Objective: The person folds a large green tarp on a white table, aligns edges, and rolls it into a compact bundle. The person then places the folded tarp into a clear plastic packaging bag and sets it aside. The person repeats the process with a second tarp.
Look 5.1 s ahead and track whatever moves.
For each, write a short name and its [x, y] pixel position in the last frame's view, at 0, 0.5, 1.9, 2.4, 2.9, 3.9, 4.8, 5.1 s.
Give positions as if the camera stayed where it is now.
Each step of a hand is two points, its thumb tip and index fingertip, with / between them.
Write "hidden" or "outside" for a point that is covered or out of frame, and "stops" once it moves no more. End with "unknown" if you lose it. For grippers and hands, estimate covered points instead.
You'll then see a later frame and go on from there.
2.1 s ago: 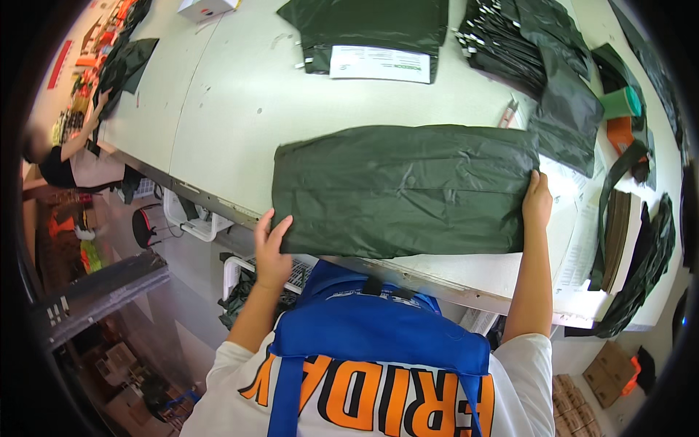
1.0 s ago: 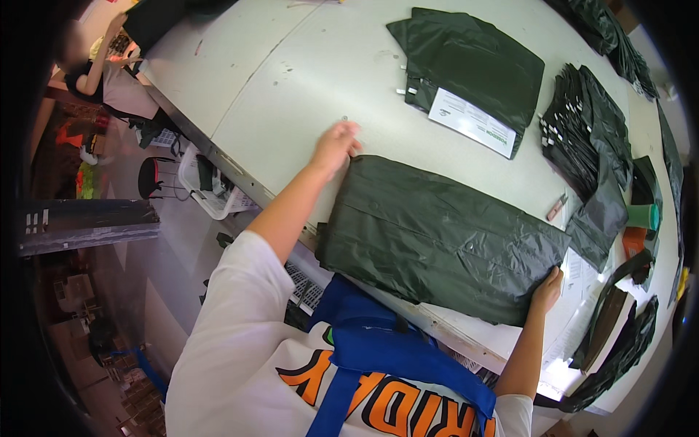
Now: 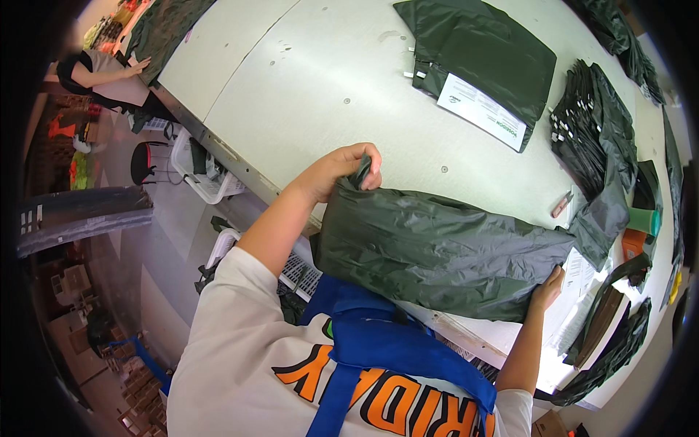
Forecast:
dark green tarp: [439, 251] [443, 233] [486, 258] [519, 259] [515, 265] [497, 254] [460, 232] [455, 248]
left hand: [367, 163]/[367, 172] [358, 143]/[367, 152] [481, 282]/[477, 225] [446, 302]/[480, 279] [513, 255]/[533, 228] [445, 220]/[435, 210] [427, 275]/[427, 246] [418, 283]/[426, 256]
right hand: [558, 267]/[556, 267] [558, 266]/[557, 265] [485, 241]/[469, 210] [503, 263]/[490, 240] [546, 287]/[553, 283] [535, 286]/[526, 286] [534, 269]/[550, 250] [500, 271]/[492, 260]

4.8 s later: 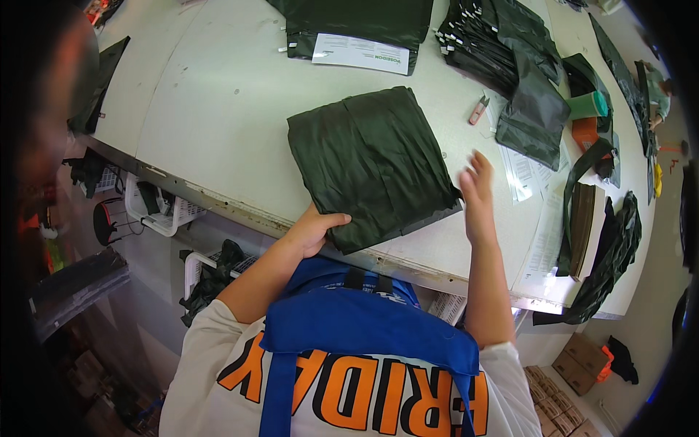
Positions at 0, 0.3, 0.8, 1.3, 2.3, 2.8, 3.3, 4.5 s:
dark green tarp: [371, 167] [371, 184] [366, 195] [351, 175] [321, 242] [373, 196] [390, 173] [387, 210]
green packaging bag with clear printed front: [355, 24] [355, 24] [355, 24] [355, 24] [355, 24] [361, 20] [315, 138] [345, 122]
left hand: [349, 219]/[346, 193] [342, 229]/[348, 203] [338, 252]/[335, 216] [372, 234]/[369, 224] [299, 217]/[310, 213] [320, 47]/[298, 38] [281, 203]/[270, 174] [305, 188]/[309, 178]
right hand: [458, 173]/[476, 154] [425, 190]/[422, 188] [413, 231]/[413, 202] [404, 218]/[406, 191] [373, 279]/[364, 231] [404, 248]/[413, 223] [411, 226]/[421, 201] [419, 244]/[436, 218]

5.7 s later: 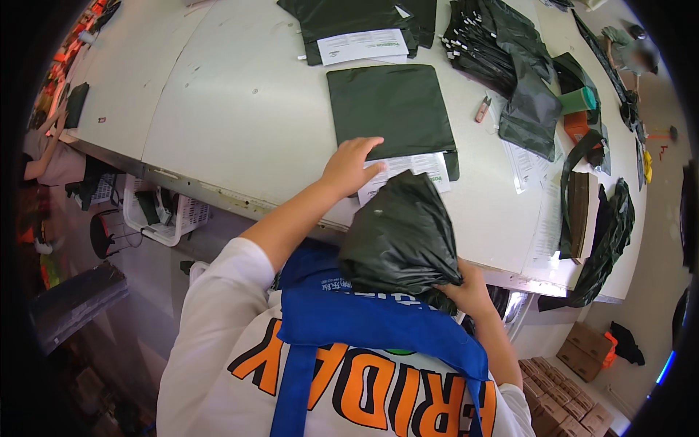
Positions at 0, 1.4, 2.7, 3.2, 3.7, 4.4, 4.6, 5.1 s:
dark green tarp: [402, 237] [440, 219] [431, 240] [405, 215] [406, 220] [396, 223] [392, 217] [396, 224]
green packaging bag with clear printed front: [391, 122] [443, 136] [465, 164] [414, 155] [411, 160] [413, 161] [400, 155] [399, 165]
left hand: [383, 170]/[383, 142] [384, 211]/[390, 162] [399, 232]/[398, 219] [374, 191]/[380, 186] [391, 223]/[389, 182] [377, 225]/[385, 196] [370, 220]/[378, 198] [372, 230]/[355, 200]
right hand: [437, 285]/[442, 258] [453, 214]/[447, 210] [470, 198]/[454, 191] [426, 195]/[435, 206] [428, 206]/[424, 188] [402, 196]/[408, 172] [386, 177]/[393, 152] [393, 172]/[403, 145]

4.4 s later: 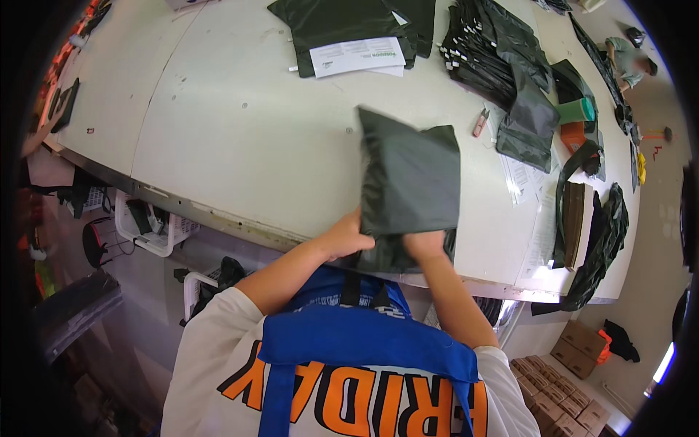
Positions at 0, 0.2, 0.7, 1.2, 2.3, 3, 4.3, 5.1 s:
dark green tarp: [391, 243] [387, 236] [391, 243] hidden [374, 246] [371, 232] [391, 188] [382, 192]
green packaging bag with clear printed front: [410, 184] [396, 178] [396, 189] [388, 199] [394, 186] [381, 176] [408, 211] [398, 204]
left hand: [372, 246]/[380, 215] [365, 241]/[373, 216] [367, 250]/[349, 219] [411, 242]/[426, 233] [365, 233]/[361, 194] [348, 230]/[343, 181] [361, 168]/[359, 165] [328, 195]/[330, 187]
right hand: [397, 215]/[403, 190] [380, 195]/[388, 169] [388, 190]/[398, 162] [390, 200]/[410, 177] [368, 184]/[383, 157] [386, 223]/[394, 211] [429, 150]/[431, 131] [426, 161]/[412, 145]

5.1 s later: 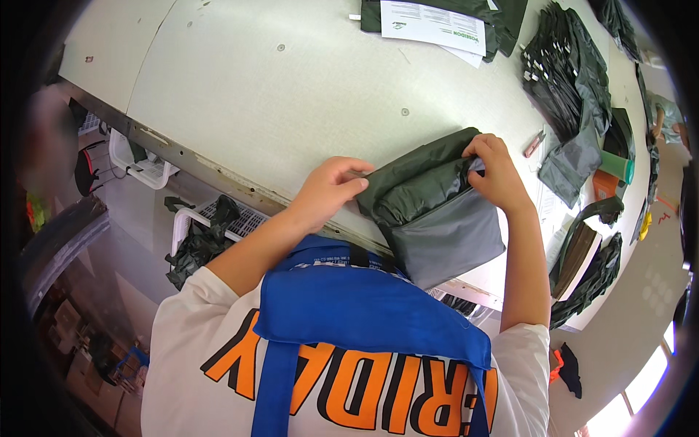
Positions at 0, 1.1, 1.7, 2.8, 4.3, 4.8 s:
dark green tarp: [424, 194] [437, 202] [441, 207] [444, 217] hidden hidden
green packaging bag with clear printed front: [437, 213] [442, 219] [446, 222] [447, 225] [449, 114] [447, 112]
left hand: [365, 182]/[367, 172] [369, 196]/[355, 184] [388, 207]/[382, 189] [436, 200]/[423, 172] [418, 170]/[424, 163] [418, 181]/[433, 168]
right hand: [477, 173]/[469, 152] [491, 148]/[496, 138] [494, 156]/[490, 158] [474, 177]/[481, 163] [406, 195]/[413, 176] [409, 199]/[411, 178]

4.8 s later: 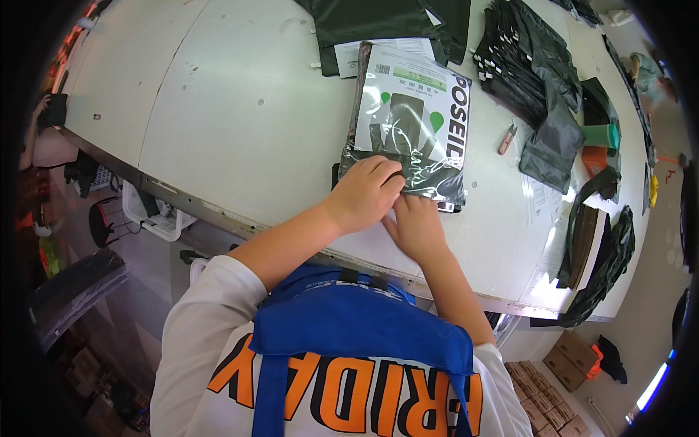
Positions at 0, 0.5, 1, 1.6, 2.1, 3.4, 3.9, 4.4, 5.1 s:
green packaging bag with clear printed front: [407, 129] [413, 125] [411, 216] [407, 222] [415, 229] [403, 228] [402, 227] [400, 216] [419, 193]
left hand: [393, 196]/[403, 182] [383, 165]/[405, 154] [368, 188]/[379, 166] [385, 182]/[371, 177] [401, 204]/[398, 195] [395, 167]/[391, 164] [393, 176]/[387, 176] [360, 175]/[358, 170] [335, 205]/[344, 188]
right hand: [391, 216]/[389, 197] [491, 168]/[475, 155] [433, 163]/[448, 147] [417, 168]/[428, 149] [427, 191]/[432, 158] [424, 198]/[432, 178] [420, 180]/[437, 176] [401, 221]/[411, 205] [386, 228]/[391, 197]

